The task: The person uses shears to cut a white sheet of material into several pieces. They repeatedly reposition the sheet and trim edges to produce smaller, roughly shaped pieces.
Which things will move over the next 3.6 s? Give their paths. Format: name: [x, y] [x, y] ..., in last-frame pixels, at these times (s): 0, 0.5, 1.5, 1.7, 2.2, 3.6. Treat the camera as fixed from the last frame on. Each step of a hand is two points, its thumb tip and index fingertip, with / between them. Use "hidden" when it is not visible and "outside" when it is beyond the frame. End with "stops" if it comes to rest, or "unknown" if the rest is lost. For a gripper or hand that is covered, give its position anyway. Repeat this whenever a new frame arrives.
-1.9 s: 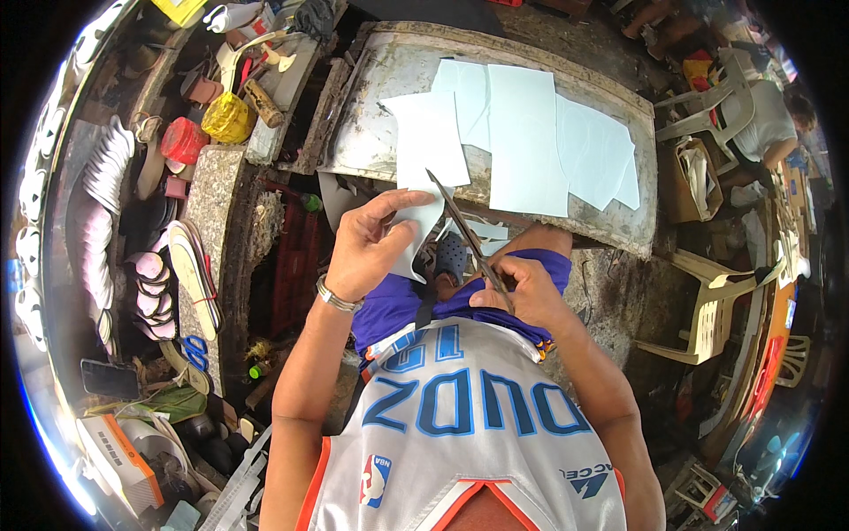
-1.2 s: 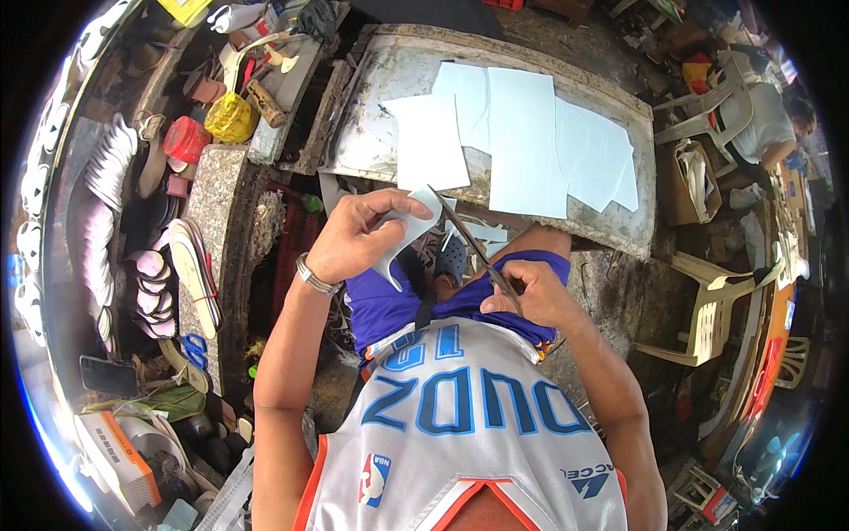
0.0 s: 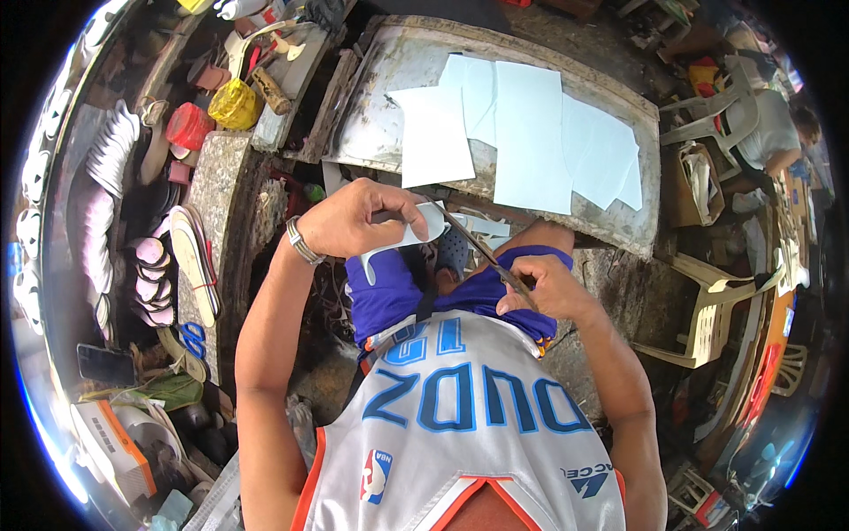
large metal shears: [487, 256] [485, 264] [478, 263] [481, 254] [521, 227] [537, 171]
white insole-shaped cutout: [405, 235] [404, 243] [402, 249] [405, 242] [396, 121] [394, 122]
left hand: [395, 235]/[416, 237] [383, 240]/[399, 240] [394, 238]/[402, 239] [392, 227]/[401, 229] [382, 107]/[376, 94] [376, 374]/[394, 382]
right hand: [495, 310]/[521, 295] [504, 319]/[530, 297] [500, 317]/[520, 298] [498, 308]/[516, 295] [517, 263]/[536, 275] [527, 194]/[546, 208]

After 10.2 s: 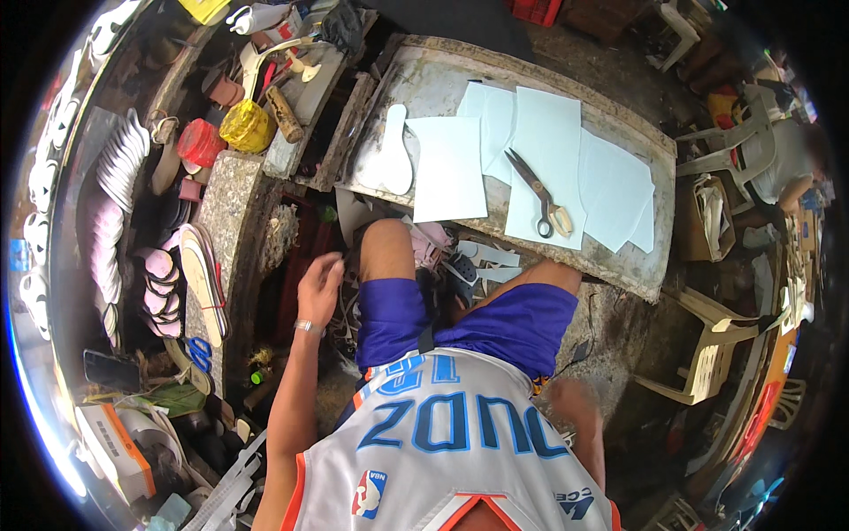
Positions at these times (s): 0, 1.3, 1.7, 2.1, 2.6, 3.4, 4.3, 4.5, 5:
large metal shears: [539, 191] [520, 262] [494, 285] [498, 274] [499, 271] [496, 274] stops
white sheet with a pointed corner: [447, 167] [454, 174] [463, 168] [483, 195] [483, 194] [480, 192] [469, 180] stops
left hand: [340, 267]/[338, 259] [448, 186]/[444, 177] [456, 178]/[440, 144] [471, 202]/[446, 161] [471, 206]/[445, 160] [464, 214]/[440, 162] [454, 185]/[412, 124] [460, 199]/[413, 133] [456, 204]/[411, 135]
right hand: [550, 390]/[555, 391] [511, 292]/[502, 290] [477, 339]/[478, 311] [472, 331]/[481, 290] [469, 334]/[487, 297] [470, 339]/[488, 305] [473, 348]/[483, 299] stops

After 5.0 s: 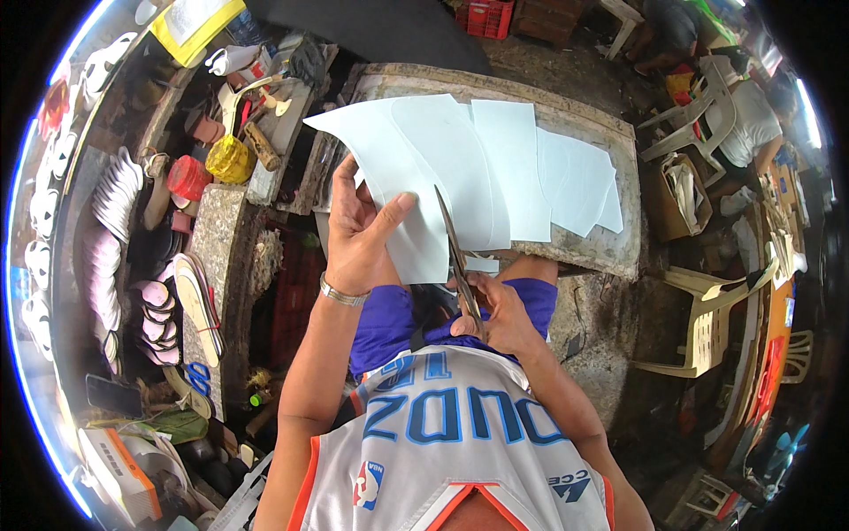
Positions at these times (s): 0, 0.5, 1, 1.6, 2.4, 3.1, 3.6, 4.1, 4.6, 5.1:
large metal shears: [459, 264] [461, 263] [459, 261] [451, 265] [448, 263] [446, 265] [445, 263] [446, 251] stops
white sheet with a pointed corner: [424, 179] [432, 172] [432, 173] [414, 172] [414, 181] [410, 177] [408, 183] [412, 195] stops
left hand: [410, 197]/[369, 146] [413, 203]/[372, 144] [415, 203]/[376, 144] [405, 174]/[379, 129] [400, 186]/[386, 144] [402, 192]/[382, 147] [400, 194]/[388, 164] [409, 208]/[393, 176] [412, 216]/[394, 187] [412, 221]/[396, 190]
right hand: [446, 333]/[453, 285] [448, 333]/[457, 291] [450, 331]/[460, 290] [444, 338]/[449, 293] [433, 330]/[444, 289] [432, 332]/[442, 299] [434, 333]/[442, 291] [430, 318]/[437, 277] stops

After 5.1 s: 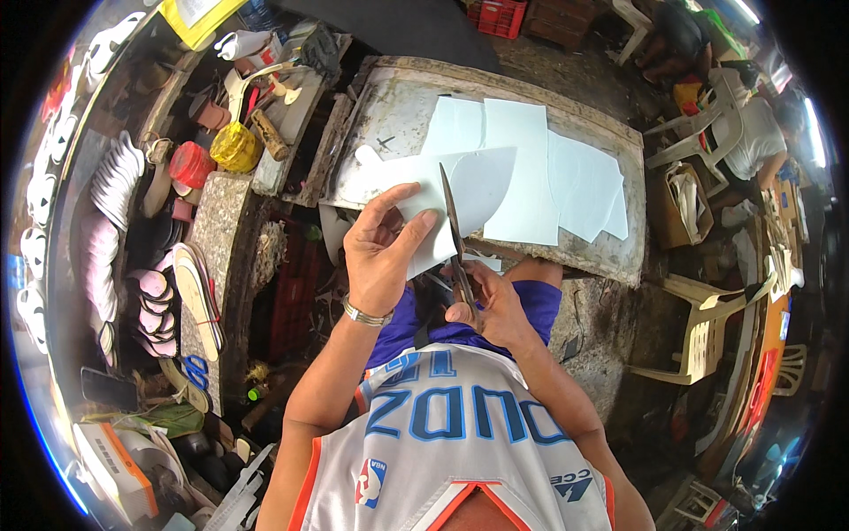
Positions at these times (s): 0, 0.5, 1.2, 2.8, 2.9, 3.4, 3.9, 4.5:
large metal shears: [459, 248] [458, 248] [460, 249] [468, 237] [468, 236] [469, 243] [468, 255] [470, 264]
white sheet with a pointed corner: [432, 199] [432, 199] [426, 199] [424, 216] [424, 219] [419, 218] [409, 229] [401, 235]
left hand: [430, 221]/[414, 188] [429, 222]/[414, 189] [427, 223]/[415, 185] [428, 242]/[430, 203] [423, 241]/[428, 206] [410, 243]/[414, 228] [393, 246]/[398, 239] [375, 254]/[382, 248]
right hand: [441, 317]/[446, 273] [439, 318]/[449, 275] [446, 321]/[456, 281] [455, 312]/[461, 257] [458, 315]/[464, 262] [463, 320]/[470, 273] [468, 329]/[476, 283] [478, 333]/[483, 290]

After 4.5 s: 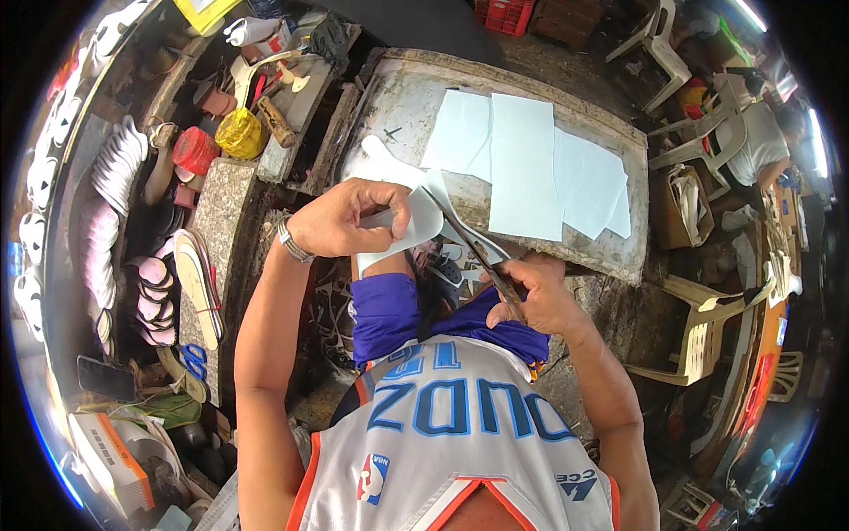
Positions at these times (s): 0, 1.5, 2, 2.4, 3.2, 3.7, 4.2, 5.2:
large metal shears: [478, 255] [463, 238] [464, 222] [468, 217] [485, 209] stops
white sheet with a pointed corner: [411, 223] [398, 185] [401, 185] [407, 176] [433, 139] [435, 137] [438, 135] [452, 128]
left hand: [384, 242]/[392, 236] [423, 181]/[419, 168] [431, 189]/[419, 169] [438, 184]/[427, 168] [462, 168]/[455, 123] [460, 177]/[462, 118] [463, 176]/[469, 118] [453, 143]/[456, 120]
right hand: [484, 324]/[490, 281] [448, 299]/[458, 270] [450, 283]/[454, 247] [455, 278]/[460, 246] [476, 274]/[486, 241] [478, 285]/[488, 246] [480, 286]/[487, 252] [475, 272]/[472, 243]

